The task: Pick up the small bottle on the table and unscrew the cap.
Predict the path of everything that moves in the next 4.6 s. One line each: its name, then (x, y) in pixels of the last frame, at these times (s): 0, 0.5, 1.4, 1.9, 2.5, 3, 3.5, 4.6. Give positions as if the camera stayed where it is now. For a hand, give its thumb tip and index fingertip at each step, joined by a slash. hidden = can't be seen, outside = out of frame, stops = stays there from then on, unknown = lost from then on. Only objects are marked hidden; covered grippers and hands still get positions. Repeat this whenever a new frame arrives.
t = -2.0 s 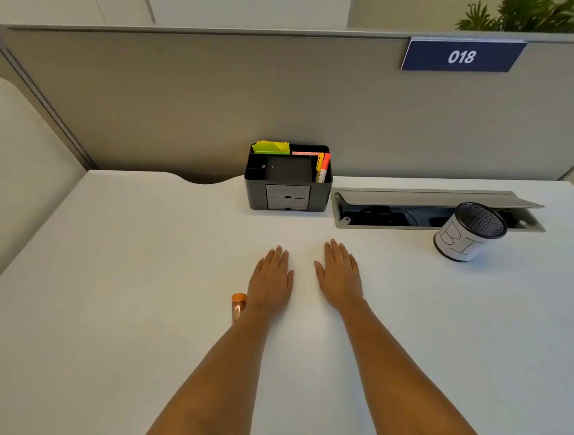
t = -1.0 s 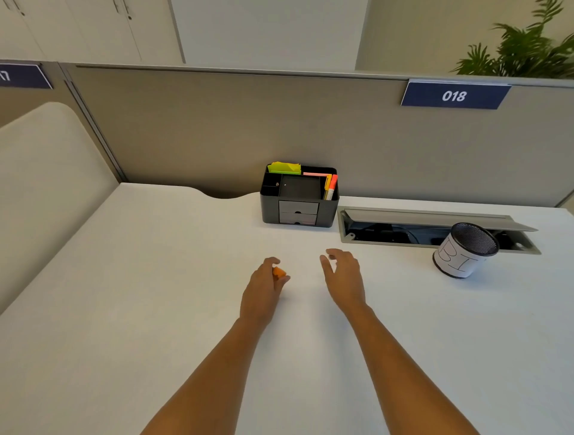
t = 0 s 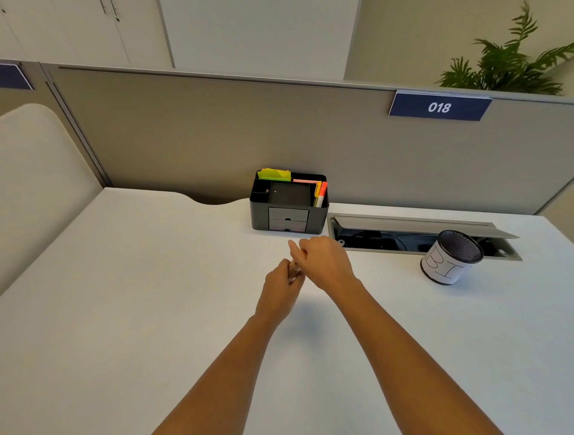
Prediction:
small clear bottle: (293, 271) (293, 268) (291, 263) (294, 257) (299, 259) hidden hidden hidden
orange bottle cap: (299, 257) (303, 253) (298, 249) (300, 245) (301, 241) (305, 247) (309, 250) (316, 254)
left hand: (304, 269)/(300, 274) (302, 267)/(299, 282) (306, 260)/(302, 266) (306, 254)/(302, 258) (299, 243)/(308, 257) (303, 247)/(307, 248) (289, 247)/(304, 267) (308, 256)/(306, 271)
right hand: (291, 239)/(300, 249) (295, 245)/(303, 267) (289, 251)/(288, 241) (301, 241)/(296, 234) (300, 232)/(304, 237) (296, 247)/(295, 241) (293, 245)/(302, 241) (307, 241)/(316, 259)

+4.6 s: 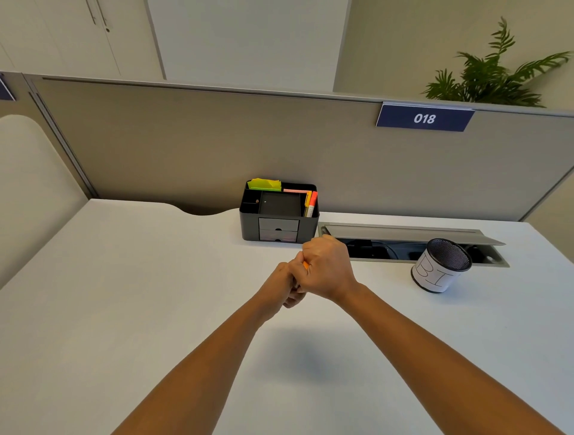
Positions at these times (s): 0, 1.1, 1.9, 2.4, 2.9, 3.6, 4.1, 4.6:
orange bottle cap: (306, 265) (296, 249) (300, 253) (301, 257) (297, 255) (292, 252) (295, 236) (288, 235)
left hand: (298, 268)/(296, 283) (282, 242)/(297, 267) (285, 238)/(299, 255) (284, 247)/(299, 264) (287, 258)/(299, 268) (278, 256)/(290, 272) (279, 234)/(299, 259) (278, 229)/(300, 248)
right hand: (297, 252)/(306, 271) (287, 251)/(293, 240) (280, 257)/(286, 242) (285, 243)/(294, 252) (288, 240)/(284, 247) (276, 243)/(293, 239) (297, 229)/(291, 224) (307, 226)/(299, 223)

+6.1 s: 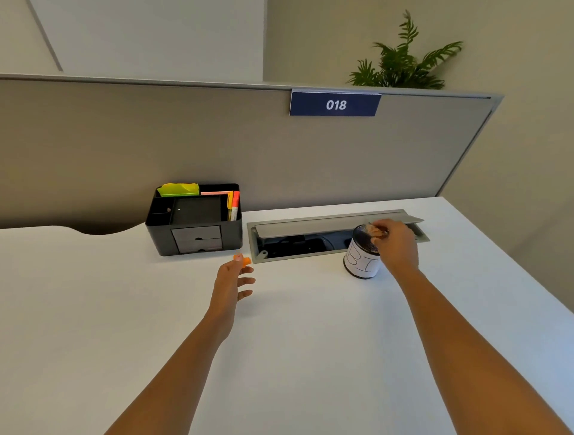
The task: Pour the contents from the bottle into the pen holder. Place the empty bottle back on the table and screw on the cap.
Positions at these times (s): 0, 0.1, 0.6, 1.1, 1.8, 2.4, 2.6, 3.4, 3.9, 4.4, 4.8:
small clear bottle: (377, 231) (375, 234) (374, 243) (373, 241) (373, 240) (373, 240) (373, 238) (322, 219) (241, 240) (225, 248) (221, 252)
orange bottle cap: (245, 261) (244, 263) (246, 269) (251, 273) (268, 302) (269, 309) (266, 305) (268, 273) hidden hidden hidden
left hand: (238, 257)/(245, 260) (238, 260)/(246, 263) (240, 266)/(248, 270) (249, 270)/(252, 272) (274, 310)/(265, 299) (271, 319)/(269, 302) (271, 315)/(274, 297) (270, 259)/(278, 264) (249, 228)/(253, 233) (228, 237)/(237, 242) (219, 238)/(235, 246)
right hand: (375, 234)/(376, 224) (384, 237)/(381, 223) (380, 244)/(376, 225) (377, 238)/(376, 228) (373, 234)/(382, 231) (376, 232)/(386, 228) (376, 233)/(385, 227) (333, 223)/(327, 226) (254, 250)/(252, 248) (221, 267)/(235, 254) (215, 261)/(226, 247)

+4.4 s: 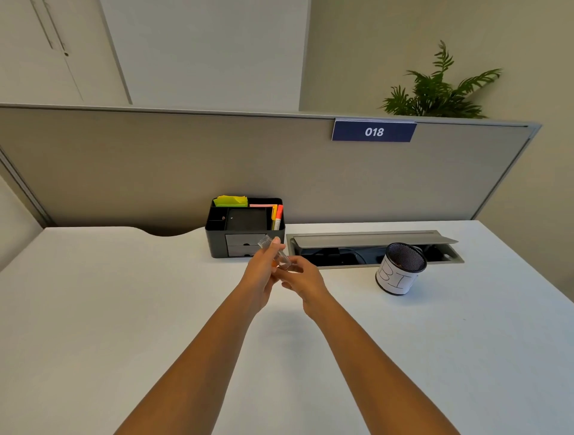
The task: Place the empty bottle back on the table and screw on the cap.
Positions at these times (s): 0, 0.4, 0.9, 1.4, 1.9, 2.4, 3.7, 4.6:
small clear bottle: (274, 251) (272, 254) (251, 259) (255, 265) (252, 264) (255, 263) (253, 256) (244, 215)
orange bottle cap: hidden hidden (289, 246) (266, 256) (263, 258) (266, 254) (260, 242) (257, 213)
left hand: (279, 241)/(284, 247) (272, 242)/(283, 250) (263, 257)/(258, 255) (267, 265)/(261, 258) (268, 264)/(261, 254) (269, 261)/(264, 252) (262, 244)/(254, 247) (234, 216)/(233, 209)
right hand: (271, 268)/(281, 258) (267, 261)/(275, 251) (281, 250)/(292, 239) (260, 259)/(260, 245) (257, 246)/(266, 242) (261, 256)/(261, 243) (244, 274)/(256, 226) (261, 211)/(262, 204)

